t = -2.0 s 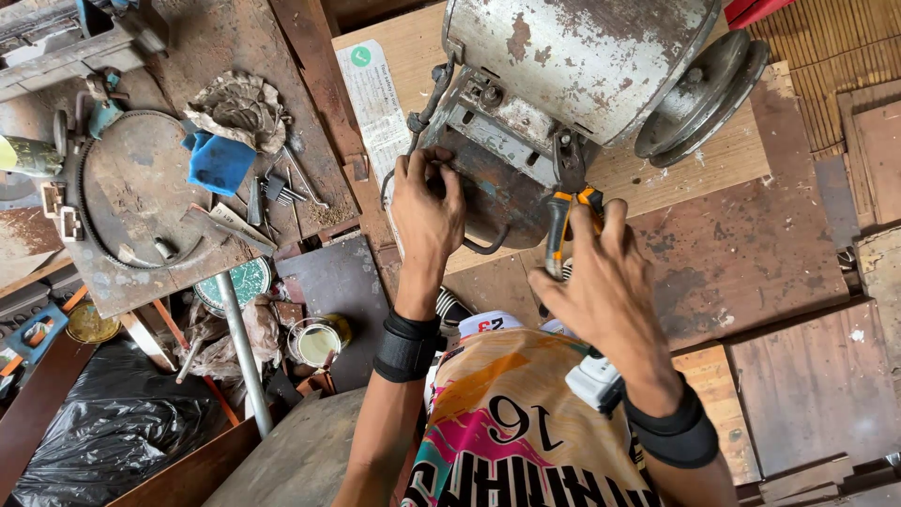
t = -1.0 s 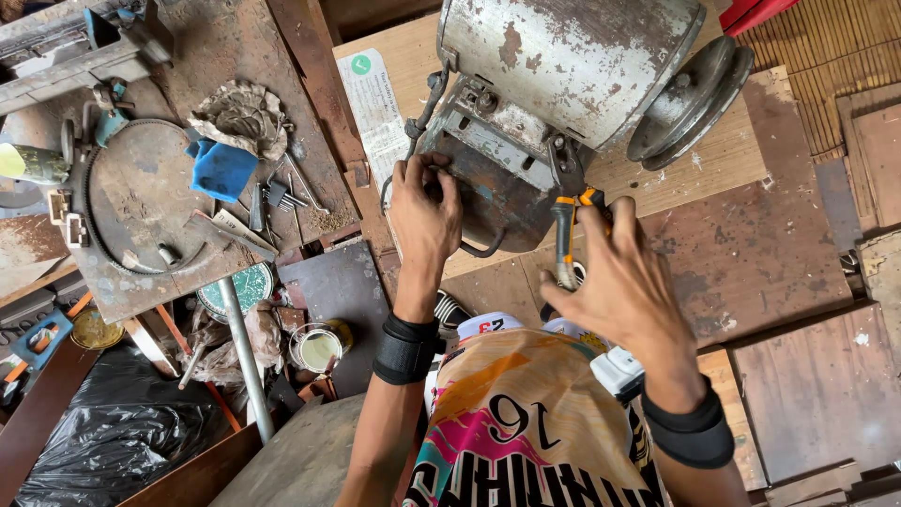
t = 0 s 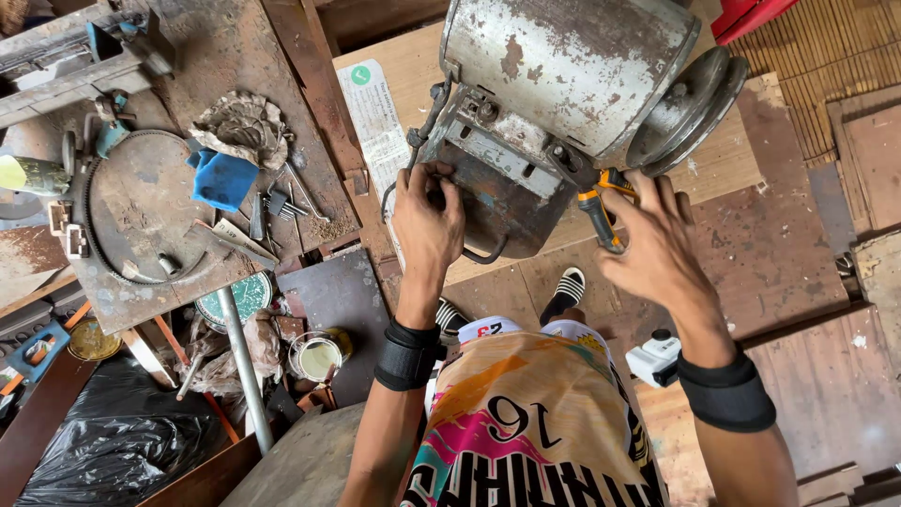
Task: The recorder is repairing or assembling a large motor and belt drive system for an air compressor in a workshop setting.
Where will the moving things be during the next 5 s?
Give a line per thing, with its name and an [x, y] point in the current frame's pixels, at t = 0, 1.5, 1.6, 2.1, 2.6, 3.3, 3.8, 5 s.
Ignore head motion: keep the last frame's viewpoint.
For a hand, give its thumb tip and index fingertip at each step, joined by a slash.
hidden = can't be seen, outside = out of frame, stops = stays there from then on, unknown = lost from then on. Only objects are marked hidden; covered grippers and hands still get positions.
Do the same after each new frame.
pliers with orange and black handles: [600, 187] [574, 205] [584, 205] [598, 186] [575, 222] [585, 205] stops
left hand: [446, 179]/[445, 170] [446, 180]/[443, 173] [446, 180]/[445, 173] [452, 188]/[446, 178] [537, 216]/[541, 155] [527, 228]/[537, 151] [530, 229]/[540, 150] [531, 238]/[536, 148]
right hand: [604, 255]/[604, 195] [556, 280]/[581, 216] [577, 282]/[594, 221] [610, 256]/[610, 191] [557, 298]/[587, 227] [597, 276]/[596, 208] [594, 287]/[600, 215] [586, 281]/[597, 220]

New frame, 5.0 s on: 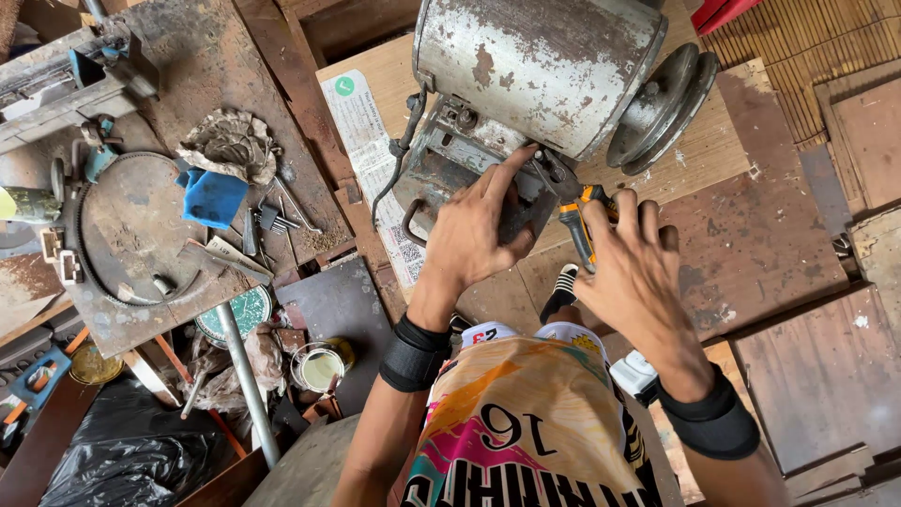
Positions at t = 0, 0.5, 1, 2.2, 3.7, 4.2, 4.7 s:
pliers with orange and black handles: [579, 203] [587, 180] [562, 211] [583, 183] [583, 195] [559, 206] [541, 209]
left hand: [527, 233]/[526, 142] [531, 232]/[529, 136] [534, 236]/[532, 145] [534, 235]/[532, 143] [530, 235]/[528, 142] [531, 241]/[527, 144] [517, 241]/[511, 181]
right hand: [584, 273]/[592, 212] [614, 233]/[601, 185] [551, 289]/[580, 225] [609, 254]/[597, 193] [594, 265]/[593, 202] [539, 283]/[569, 214] [496, 292]/[547, 227]

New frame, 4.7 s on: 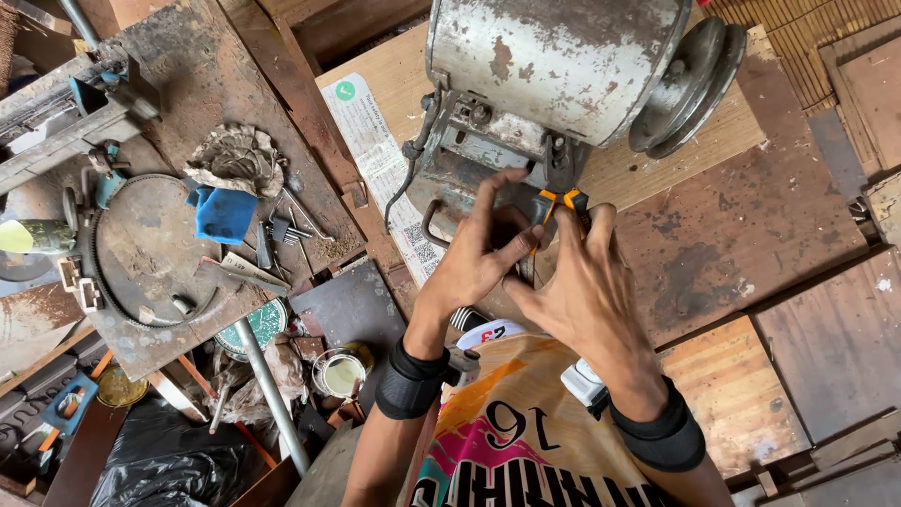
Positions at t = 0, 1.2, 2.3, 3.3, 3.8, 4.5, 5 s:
pliers with orange and black handles: [558, 199] [552, 197] [567, 198] [574, 198] [586, 202] [599, 200] [591, 184]
left hand: [536, 233]/[526, 173] [526, 223]/[532, 197] [545, 231]/[541, 211] [557, 230]/[546, 199] [566, 188]/[538, 164] [557, 185]/[532, 176] [569, 184]/[545, 172]
right hand: [517, 286]/[565, 216] [509, 279]/[548, 221] [522, 300]/[570, 219] [568, 277]/[586, 234] [618, 268]/[613, 228] [623, 249]/[643, 195] [627, 225]/[638, 162]

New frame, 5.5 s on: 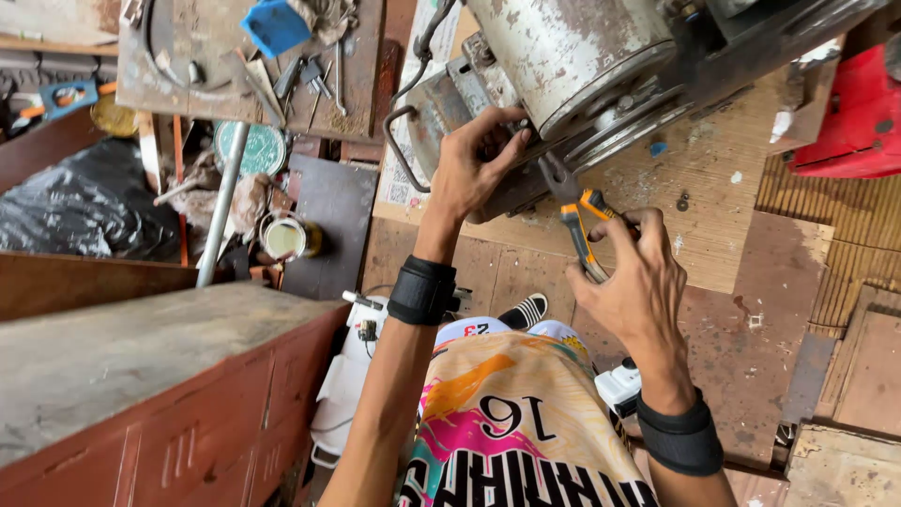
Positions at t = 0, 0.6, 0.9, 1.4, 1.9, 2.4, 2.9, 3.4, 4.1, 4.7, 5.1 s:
pliers with orange and black handles: [579, 207] [548, 212] [544, 196] [491, 167] [495, 150] [495, 153] [480, 156] [472, 148] [475, 153] [481, 152] [494, 158]
left hand: [525, 135]/[520, 117] [529, 132]/[530, 114] [483, 171]/[490, 151] [464, 172]/[467, 138] [479, 218]/[478, 117] [482, 219]/[458, 142] [464, 221]/[444, 151] [455, 196]/[436, 141] [474, 218]/[444, 154] [474, 213]/[452, 142] [504, 221]/[455, 163]
right hand: [575, 266]/[597, 236] [540, 250]/[555, 247] [532, 243]/[521, 241] [467, 219]/[470, 229] [478, 207]/[470, 200] [682, 164]/[670, 156] [624, 79]/[614, 51] [622, 89]/[615, 53] [625, 81]/[619, 52] [629, 87]/[623, 50] [633, 87]/[624, 53]

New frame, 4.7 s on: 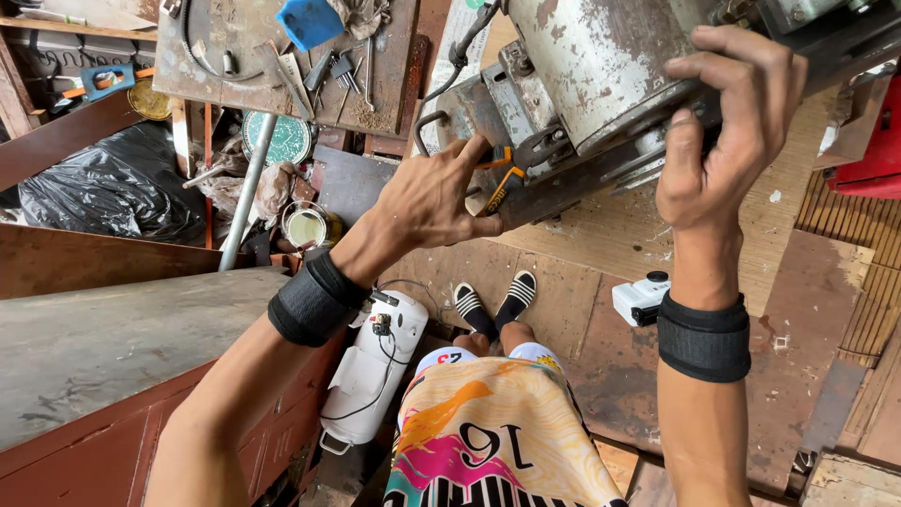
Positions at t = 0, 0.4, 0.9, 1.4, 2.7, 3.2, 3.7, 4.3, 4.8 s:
pliers with orange and black handles: [510, 165] [522, 171] [539, 177] [558, 178] [490, 194] [493, 168] [503, 157] [505, 147] [503, 148]
left hand: [498, 227]/[479, 153] [529, 237]/[480, 174] [572, 225]/[502, 192] [616, 196]/[536, 200] [485, 233]/[452, 198] [475, 205]/[459, 152] [478, 203]/[474, 135] [470, 186]/[472, 122] [465, 182]/[463, 129]
right hand: [681, 112]/[675, 71] [685, 113]/[677, 75] [672, 110]/[665, 70] [658, 109]/[647, 69] [661, 119]/[656, 85] [665, 131]/[680, 83] [660, 117]/[676, 76] stops

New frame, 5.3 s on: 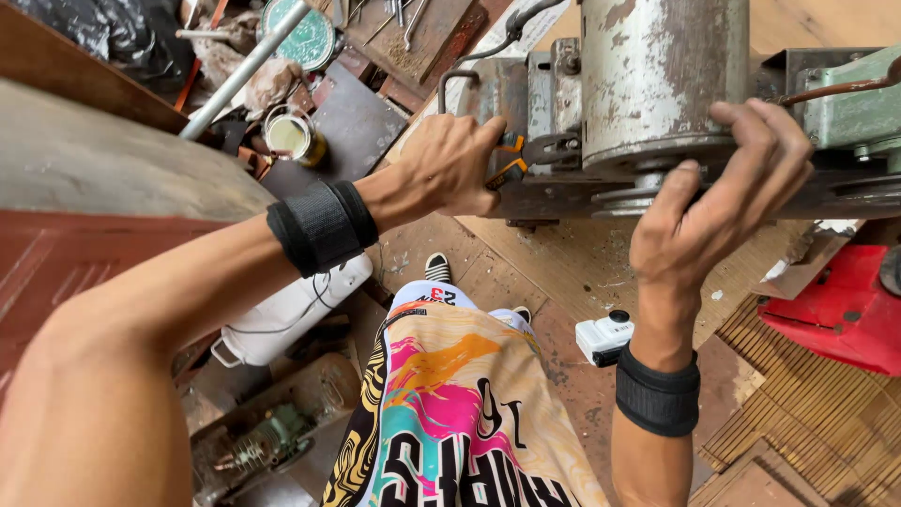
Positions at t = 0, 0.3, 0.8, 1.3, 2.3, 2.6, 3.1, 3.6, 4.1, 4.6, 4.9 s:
pliers with orange and black handles: [517, 154] [516, 160] [529, 167] [549, 171] [496, 163] [508, 146] [522, 138] [528, 136] [528, 144] [539, 133] [542, 133]
left hand: [489, 192]/[477, 142] [493, 200]/[476, 162] [531, 211]/[498, 189] [573, 197]/[524, 190] [482, 187]/[460, 163] [481, 153]/[464, 137] [504, 141]/[487, 123] [490, 164]/[491, 121] [502, 182]/[492, 124] [508, 173]/[501, 104] [518, 169]/[503, 117]
right hand: [687, 160]/[711, 121] [684, 147]/[696, 109] [660, 138]/[676, 89] [648, 126]/[669, 78] [684, 141]/[709, 90] [694, 146]/[724, 105] [697, 163]/[737, 112] stops

